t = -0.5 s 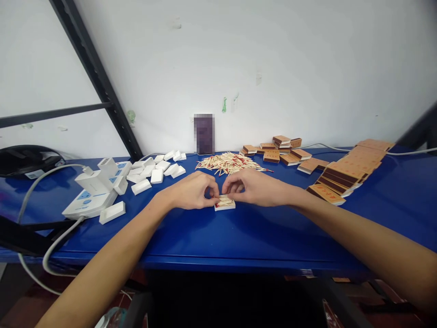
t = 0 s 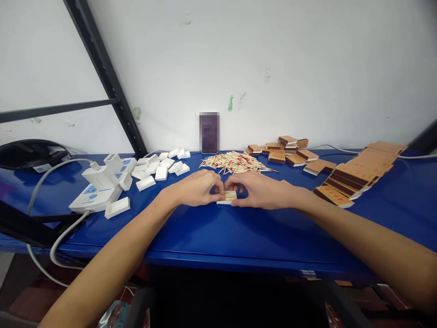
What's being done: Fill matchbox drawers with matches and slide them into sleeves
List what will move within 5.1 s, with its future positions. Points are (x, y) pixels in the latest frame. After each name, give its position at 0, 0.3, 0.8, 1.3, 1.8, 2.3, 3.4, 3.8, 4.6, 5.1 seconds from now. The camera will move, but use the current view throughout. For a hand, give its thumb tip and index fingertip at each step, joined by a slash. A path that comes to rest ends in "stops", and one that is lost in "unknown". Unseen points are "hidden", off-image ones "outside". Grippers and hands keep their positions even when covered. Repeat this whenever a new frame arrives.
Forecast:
red-tipped wooden match: hidden hidden hidden (213, 181) (212, 182) (211, 183) (225, 179) (217, 180) stops
red-tipped wooden match: hidden hidden hidden (239, 178) (238, 180) (236, 180) (232, 182) (227, 182) (221, 186) (220, 188)
left hand: (223, 198)/(222, 200) (227, 199)/(224, 200) (207, 173)/(207, 171) (210, 179)/(213, 183) (209, 181)/(213, 185) (210, 182)/(215, 185) (225, 184)/(222, 183) (212, 180)/(218, 181) (220, 180)/(219, 179) (214, 178)/(219, 180)
right hand: (232, 203)/(227, 195) (232, 203)/(228, 194) (242, 173)/(239, 173) (245, 179)/(243, 181) (241, 176)/(239, 179) (242, 176)/(240, 179) (238, 179)/(227, 180) (235, 182)/(224, 184) (227, 185)/(223, 188) (225, 185)/(220, 186)

